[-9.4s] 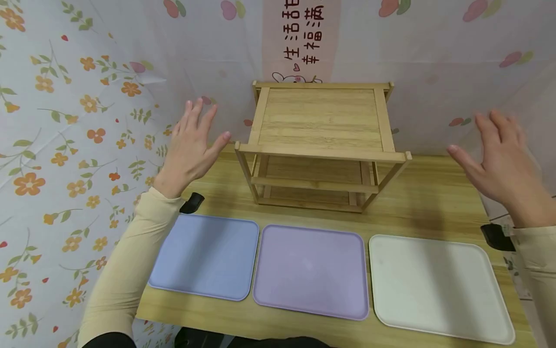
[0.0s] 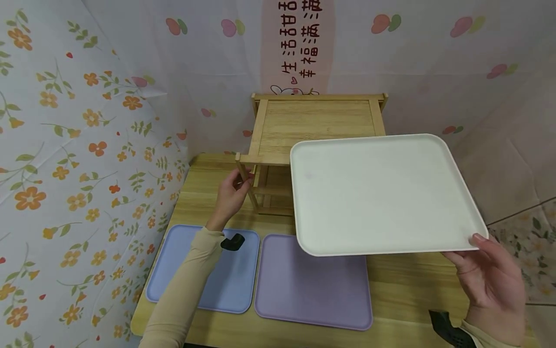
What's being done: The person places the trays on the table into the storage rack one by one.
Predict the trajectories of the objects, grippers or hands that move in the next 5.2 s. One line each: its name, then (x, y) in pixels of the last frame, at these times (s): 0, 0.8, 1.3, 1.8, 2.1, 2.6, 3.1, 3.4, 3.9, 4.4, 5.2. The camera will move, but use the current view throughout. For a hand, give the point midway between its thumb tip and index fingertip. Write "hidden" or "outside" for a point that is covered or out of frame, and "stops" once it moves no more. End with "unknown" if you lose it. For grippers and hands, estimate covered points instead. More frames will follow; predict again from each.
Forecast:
white tray: hidden (338, 180) (325, 170) (324, 156) (322, 152) (322, 152) (321, 152) (322, 151) (321, 147) (320, 141) (319, 130)

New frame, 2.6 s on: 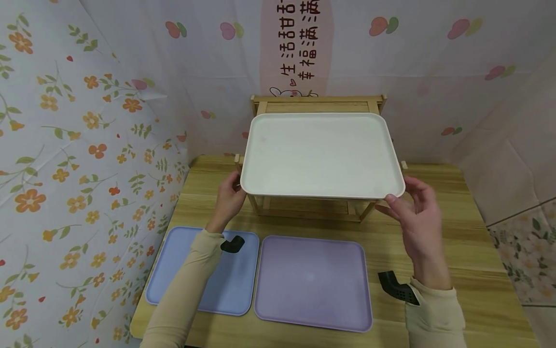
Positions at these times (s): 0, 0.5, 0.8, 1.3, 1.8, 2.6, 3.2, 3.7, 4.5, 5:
white tray: (321, 154) (320, 153) (320, 152) (320, 148) (319, 143) (318, 132) (318, 128) stops
right hand: (398, 190) (389, 199) (387, 196) (384, 191) (381, 183) (376, 171) (375, 165) (374, 164) (375, 164) (385, 172)

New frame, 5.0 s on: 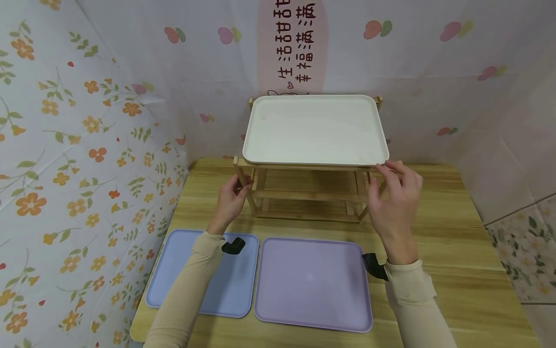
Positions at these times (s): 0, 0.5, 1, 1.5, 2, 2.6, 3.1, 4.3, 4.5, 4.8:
right hand: (381, 172) (409, 200) (386, 246) (382, 280) (373, 298) (371, 304) (372, 305) (372, 302) (368, 303) (367, 304)

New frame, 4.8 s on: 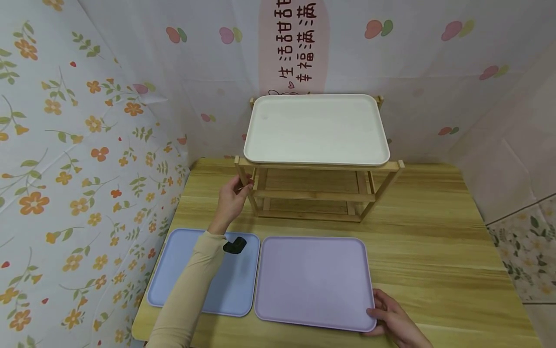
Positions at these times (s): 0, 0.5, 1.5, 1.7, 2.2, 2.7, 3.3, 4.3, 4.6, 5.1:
purple tray: (314, 282) (316, 283) (319, 269) (320, 266) (317, 254) (315, 242) (313, 228) (311, 205) stops

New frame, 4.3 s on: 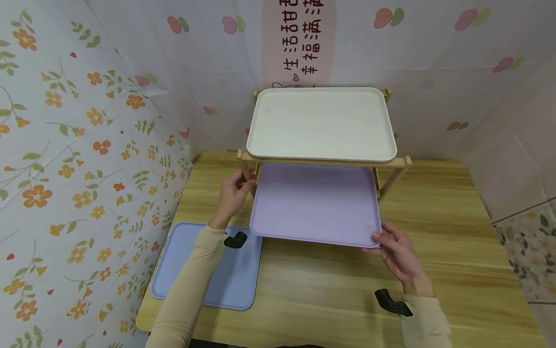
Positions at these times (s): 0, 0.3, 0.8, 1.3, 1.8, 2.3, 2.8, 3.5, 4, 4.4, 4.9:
purple tray: (315, 201) (316, 198) (314, 197) (315, 194) (315, 191) (316, 188) (316, 183) (317, 177) (317, 174) stops
right hand: (376, 228) (376, 226) (363, 243) (367, 239) (364, 235) (360, 231) (361, 224) (360, 216) (359, 210) (359, 206) (360, 202)

